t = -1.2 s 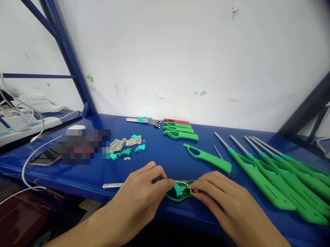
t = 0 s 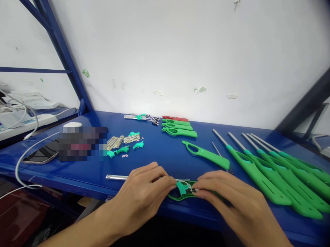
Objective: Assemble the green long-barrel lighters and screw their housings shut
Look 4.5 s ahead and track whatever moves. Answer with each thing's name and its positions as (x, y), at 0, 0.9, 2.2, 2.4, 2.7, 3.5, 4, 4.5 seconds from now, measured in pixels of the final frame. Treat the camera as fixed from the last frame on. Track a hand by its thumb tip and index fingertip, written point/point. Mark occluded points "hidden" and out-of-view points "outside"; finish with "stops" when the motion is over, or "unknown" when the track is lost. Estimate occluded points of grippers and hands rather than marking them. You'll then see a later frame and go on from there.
left hand: (171, 184)/(178, 186) (172, 189)/(180, 194) (172, 188)/(181, 193) (172, 188)/(180, 193) (173, 188)/(180, 193) (168, 183)/(183, 184) (164, 181)/(182, 182) (165, 181)/(180, 184)
right hand: (200, 190)/(194, 193) (197, 190)/(198, 199) (198, 187)/(198, 193) (198, 187)/(199, 194) (197, 187)/(197, 194) (195, 195)/(197, 198) (195, 195)/(194, 196) (201, 189)/(193, 186)

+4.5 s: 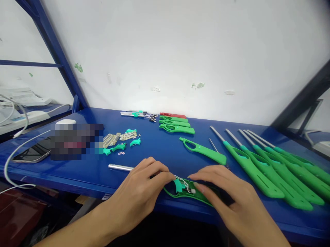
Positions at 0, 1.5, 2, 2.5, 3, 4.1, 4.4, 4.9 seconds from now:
left hand: (161, 178)/(177, 180) (161, 176)/(179, 177) (156, 175)/(177, 177) (161, 175)/(178, 177) (158, 175)/(177, 178) (172, 189)/(178, 185) (173, 190)/(177, 186) (169, 188)/(176, 190)
right hand: (198, 185)/(190, 182) (192, 181)/(187, 180) (192, 182)/(186, 181) (193, 180)/(187, 178) (192, 191)/(189, 191) (193, 197)/(189, 197) (192, 198)/(190, 198) (191, 197)/(189, 195)

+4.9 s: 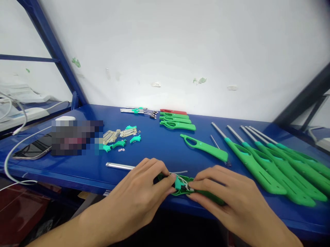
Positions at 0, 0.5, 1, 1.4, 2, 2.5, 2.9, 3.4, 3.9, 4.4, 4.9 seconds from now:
left hand: (169, 185)/(177, 186) (162, 178)/(175, 180) (171, 181)/(185, 186) (180, 179)/(177, 187) (180, 181)/(177, 189) (154, 175)/(158, 174) (154, 175)/(161, 178) (157, 174)/(162, 178) (156, 174)/(174, 177) (154, 174)/(176, 176) (149, 174)/(178, 175)
right hand: (192, 194)/(190, 191) (194, 191)/(189, 187) (193, 193)/(186, 179) (193, 191)/(184, 176) (193, 188)/(184, 173) (193, 188)/(187, 170) (193, 189)/(186, 172) (194, 190)/(184, 176) (195, 188)/(184, 179) (194, 193)/(181, 175) (194, 192)/(181, 175)

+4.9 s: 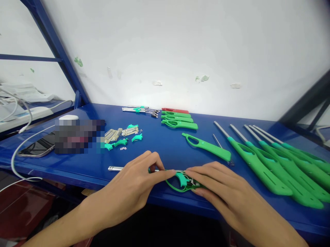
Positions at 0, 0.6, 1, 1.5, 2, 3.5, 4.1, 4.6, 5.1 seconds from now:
clear fuel tank: hidden hidden hidden hidden hidden hidden (127, 132) (135, 127) (197, 194)
left hand: (150, 173)/(179, 174) (154, 175)/(180, 177) (157, 175)/(181, 177) (157, 175)/(180, 176) (153, 175)/(180, 176) (127, 130)/(130, 130) (127, 133)/(126, 136) (132, 128)/(133, 128) (164, 181)/(176, 176)
right hand: (196, 191)/(183, 174) (196, 192)/(186, 178) (197, 191)/(185, 174) (198, 194)/(188, 182) (200, 193)/(188, 180) (200, 192)/(188, 181) (203, 191)/(192, 183) (205, 190)/(195, 172) (207, 198)/(196, 186)

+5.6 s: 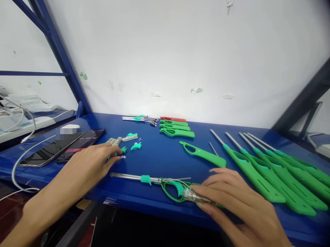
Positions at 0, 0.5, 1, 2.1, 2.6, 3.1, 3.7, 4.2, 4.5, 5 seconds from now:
clear fuel tank: (196, 197) (197, 198) (199, 196) (198, 203) (197, 207) (197, 208) (197, 205) (197, 201) stops
small white plastic lever: (122, 157) (123, 157) (129, 153) (180, 201) (180, 201) (180, 200) (181, 198) (177, 197) (176, 194) (180, 195)
left hand: (120, 156)/(122, 155) (122, 155)/(120, 159) (127, 155)/(126, 158) (170, 203)/(177, 210) (172, 199)/(177, 206) unknown
right hand: (201, 200)/(193, 193) (201, 201)/(192, 193) (201, 198)/(194, 189) (200, 208)/(192, 198) (198, 215)/(190, 202) (198, 213)/(191, 202) (198, 209)/(190, 199) (198, 205)/(190, 196) (197, 203)/(189, 194) (199, 201)/(191, 193)

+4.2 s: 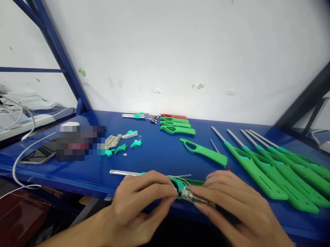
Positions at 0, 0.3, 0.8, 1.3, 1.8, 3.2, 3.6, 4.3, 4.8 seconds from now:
clear fuel tank: (198, 198) (198, 197) (199, 196) (200, 196) (199, 201) (196, 205) (196, 210) (208, 177) (205, 178)
small white plastic lever: (178, 195) (176, 192) (180, 193) (182, 196) (183, 196) (184, 198) (187, 201) (198, 170) (193, 176)
left hand: (170, 191)/(182, 197) (168, 188)/(180, 193) (169, 190)/(181, 196) (172, 196)/(183, 200) (175, 196)/(183, 200) (170, 194)/(182, 200) (168, 194)/(184, 202) (175, 185)/(180, 170) (175, 189)/(181, 182)
right hand: (199, 202)/(191, 193) (198, 200)/(189, 192) (200, 198)/(192, 190) (200, 201)/(192, 191) (200, 206)/(191, 194) (201, 215)/(194, 205) (201, 224)/(197, 217) (211, 184)/(205, 177) (208, 177)/(200, 177)

